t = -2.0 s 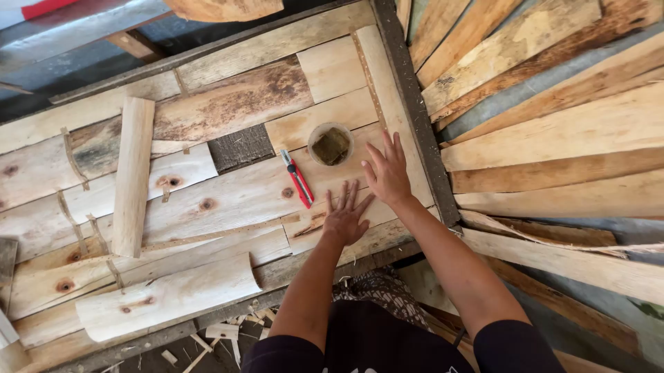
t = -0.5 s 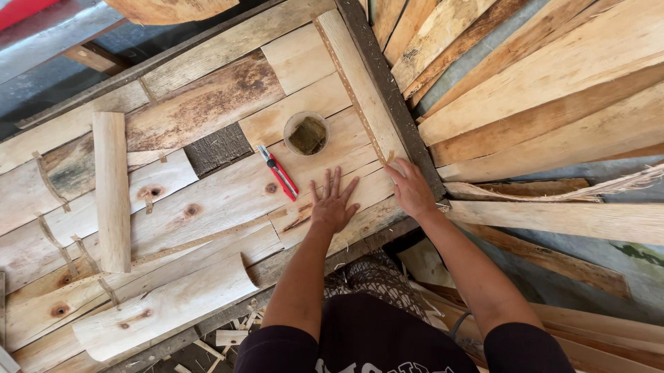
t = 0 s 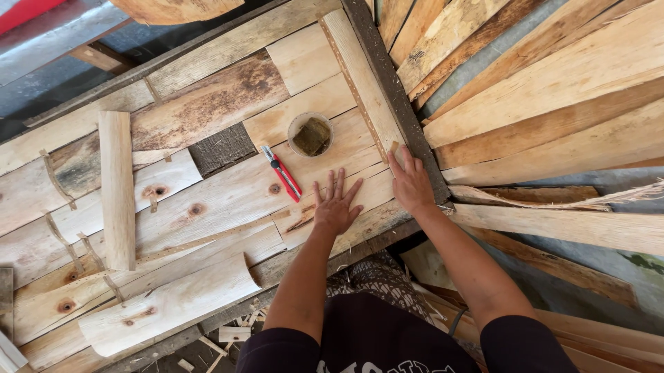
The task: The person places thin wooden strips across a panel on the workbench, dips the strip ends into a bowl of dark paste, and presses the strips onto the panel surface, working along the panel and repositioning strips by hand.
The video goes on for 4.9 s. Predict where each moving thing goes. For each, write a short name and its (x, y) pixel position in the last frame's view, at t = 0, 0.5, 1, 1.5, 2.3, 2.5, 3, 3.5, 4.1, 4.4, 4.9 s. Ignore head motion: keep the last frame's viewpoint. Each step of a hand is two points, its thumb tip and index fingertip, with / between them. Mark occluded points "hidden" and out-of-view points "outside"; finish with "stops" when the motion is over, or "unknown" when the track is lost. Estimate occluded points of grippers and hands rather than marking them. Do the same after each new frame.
clear plastic bowl with dark sponge: (310, 135) (310, 135) (336, 139) stops
right hand: (395, 179)/(390, 153) (338, 157)/(338, 135) (339, 163)/(349, 150) (327, 171)/(337, 142) (386, 167)/(396, 141) (384, 156)/(398, 137) (324, 170)/(333, 145) (375, 167)/(385, 148) (384, 167)/(399, 140) (384, 158)/(402, 134) (326, 171)/(335, 149)

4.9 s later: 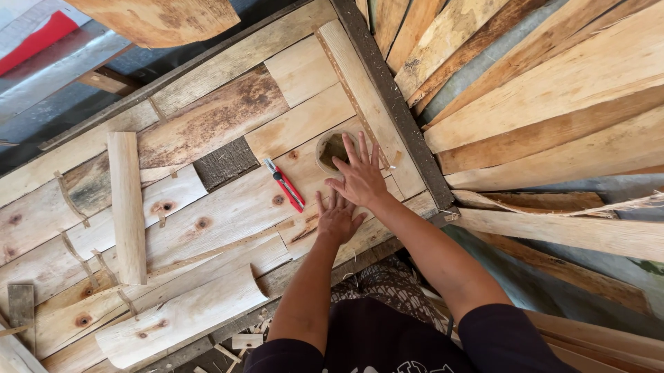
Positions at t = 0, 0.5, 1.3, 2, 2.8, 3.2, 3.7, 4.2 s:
right hand: (327, 182)/(335, 159) (389, 189)/(391, 165) (394, 166)/(404, 143) (385, 155)/(391, 150) (393, 181)/(398, 161) (399, 182)/(400, 165) (402, 196)/(402, 185) (402, 191)/(398, 186)

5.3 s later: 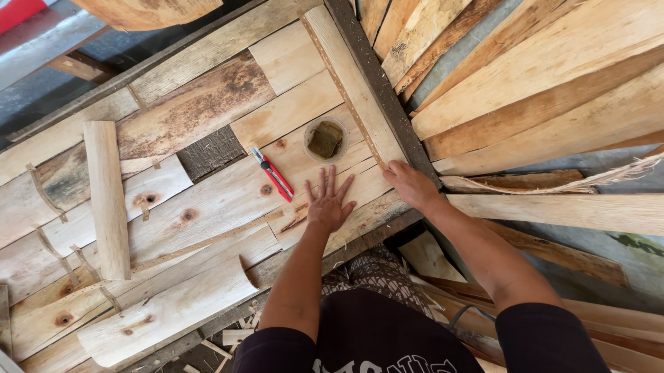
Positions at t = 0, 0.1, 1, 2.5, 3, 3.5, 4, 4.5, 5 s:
right hand: (395, 182)/(387, 174) (396, 182)/(388, 174) (397, 183)/(388, 174) (398, 178)/(384, 159) (398, 173)/(384, 166) (381, 169)/(392, 159) (387, 176)/(390, 158) (389, 177)/(390, 162) (384, 175)/(392, 163)

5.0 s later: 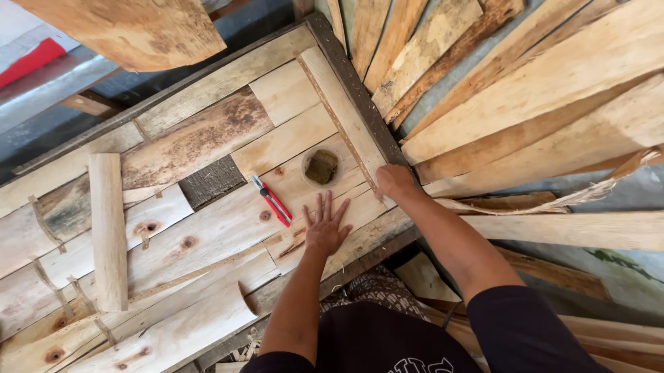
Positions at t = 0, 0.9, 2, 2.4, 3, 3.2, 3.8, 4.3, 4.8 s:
long brown paper tape strip: (142, 296) (142, 296) (142, 296) (142, 296) (96, 335) (89, 339) (103, 338) (117, 330) (118, 327)
left hand: (352, 226)/(347, 199) (349, 230)/(345, 203) (338, 237)/(334, 220) (282, 251)/(279, 242) (252, 272)/(246, 261) (252, 275)/(248, 262) (260, 268)/(262, 263) (275, 260)/(276, 257) (274, 259)/(276, 254)
right hand: (378, 199)/(385, 187) (366, 191)/(384, 178) (341, 170)/(343, 160) (323, 178)/(322, 169) (277, 246)/(280, 242) (269, 269)/(263, 257) (272, 260)/(265, 253) (278, 261)/(277, 255) (279, 246)/(280, 238)

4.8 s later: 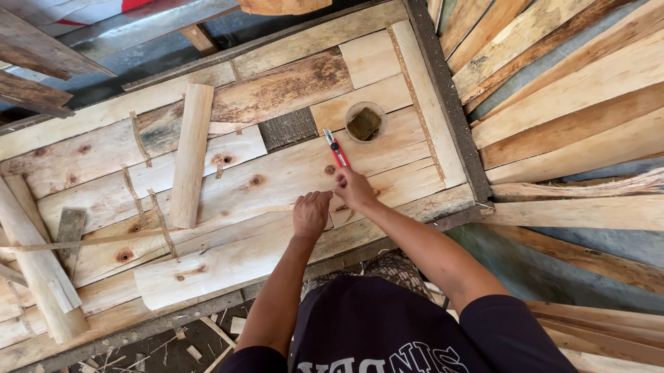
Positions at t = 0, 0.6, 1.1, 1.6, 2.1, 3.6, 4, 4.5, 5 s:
long brown paper tape strip: (169, 232) (183, 233) stops
short brown paper tape piece: (335, 188) (351, 163) (375, 156) (383, 152) (369, 129) (370, 144) (374, 125) (396, 113) (412, 70)
left hand: (329, 198)/(330, 194) (348, 176)/(345, 174) (381, 167)/(382, 171) (386, 151)/(386, 158) (368, 145)/(370, 158) (372, 156)/(369, 170) (373, 147)/(373, 159) (393, 130)/(392, 139) (411, 83)/(411, 92)
right hand: (333, 189)/(336, 182) (354, 155)/(355, 147) (376, 143)/(376, 138) (385, 146)/(387, 148) (377, 125)/(389, 104) (367, 130)/(387, 118) (388, 110)/(396, 115) (405, 89)/(404, 83) (413, 50)/(416, 51)

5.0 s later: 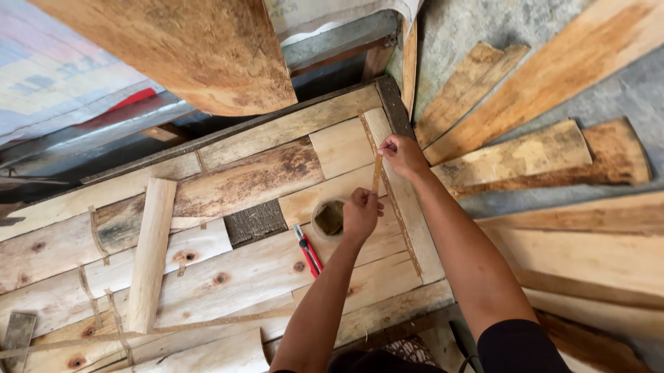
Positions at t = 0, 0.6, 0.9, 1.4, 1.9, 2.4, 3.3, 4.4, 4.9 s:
short brown paper tape piece: (377, 173) (380, 140) (380, 132) (378, 132) (374, 113) stops
left hand: (375, 191)/(376, 198) (388, 166)/(386, 164) (387, 164)/(383, 160) (387, 167)/(387, 172) (385, 170)/(386, 170) (384, 171)/(385, 168) (384, 172)/(383, 163) (385, 166)/(381, 154) (386, 165)/(385, 163)
right hand: (378, 152)/(381, 151) (379, 128)/(384, 128) (382, 128)/(386, 127) (377, 126)/(381, 126) (373, 126)/(377, 125) (371, 125)/(378, 115) (386, 139)/(375, 123) (386, 146)/(373, 126) (376, 132)/(383, 124)

